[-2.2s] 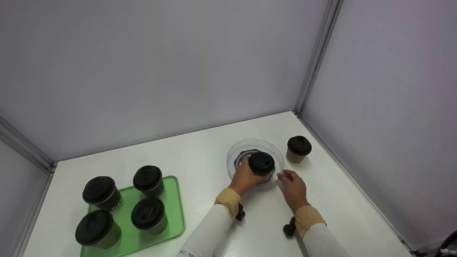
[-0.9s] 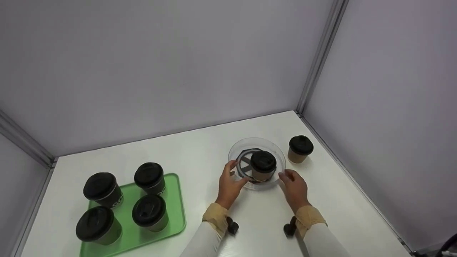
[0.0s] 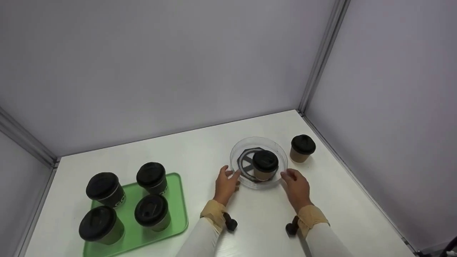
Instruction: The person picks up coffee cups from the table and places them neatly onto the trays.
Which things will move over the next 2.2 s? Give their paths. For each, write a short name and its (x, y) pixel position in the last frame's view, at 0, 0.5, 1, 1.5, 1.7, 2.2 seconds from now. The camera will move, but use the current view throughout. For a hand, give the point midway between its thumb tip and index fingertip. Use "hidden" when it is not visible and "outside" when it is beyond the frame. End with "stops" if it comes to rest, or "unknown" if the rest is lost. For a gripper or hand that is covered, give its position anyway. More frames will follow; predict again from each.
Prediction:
right hand: (284, 169) (284, 169) (286, 167) (287, 154) (287, 152) (283, 152)

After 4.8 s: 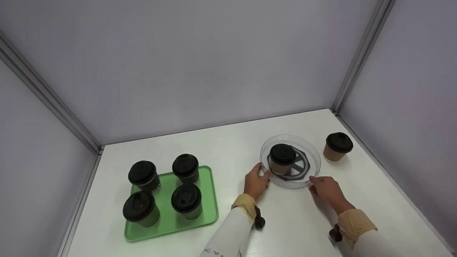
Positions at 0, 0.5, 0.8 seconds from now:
right hand: (310, 179) (320, 157) (319, 150)

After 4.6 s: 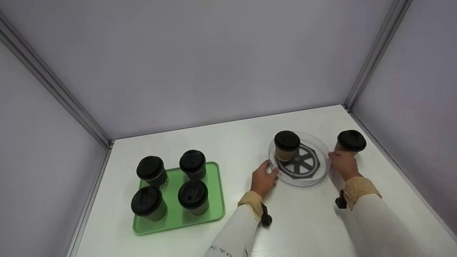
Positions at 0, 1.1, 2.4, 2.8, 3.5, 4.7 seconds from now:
brown paper coffee cup with black lid: (286, 146) (288, 142) (295, 139) stops
right hand: (329, 152) (329, 164) (318, 177) (317, 178) (317, 176) (340, 143)

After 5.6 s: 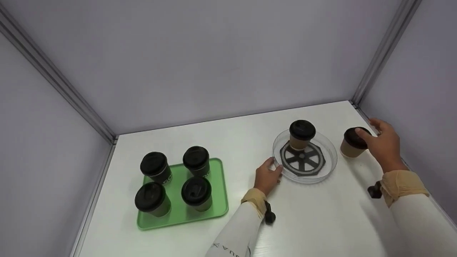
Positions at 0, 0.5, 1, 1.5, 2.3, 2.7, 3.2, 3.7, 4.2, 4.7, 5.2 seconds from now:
right hand: (363, 122) (362, 127) (363, 130) (363, 131) (356, 137) (358, 138) unknown

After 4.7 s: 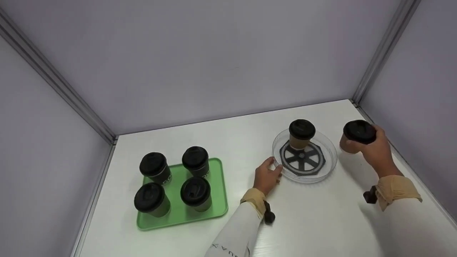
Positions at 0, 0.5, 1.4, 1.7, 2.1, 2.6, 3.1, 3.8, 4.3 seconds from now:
brown paper coffee cup with black lid: (357, 136) (352, 138) (337, 143) (332, 146) (328, 150) (322, 154) (318, 156) (313, 159) (313, 159)
right hand: (359, 131) (353, 133) (339, 138) (334, 142) (328, 146) (322, 150) (318, 152) (313, 155) (313, 155)

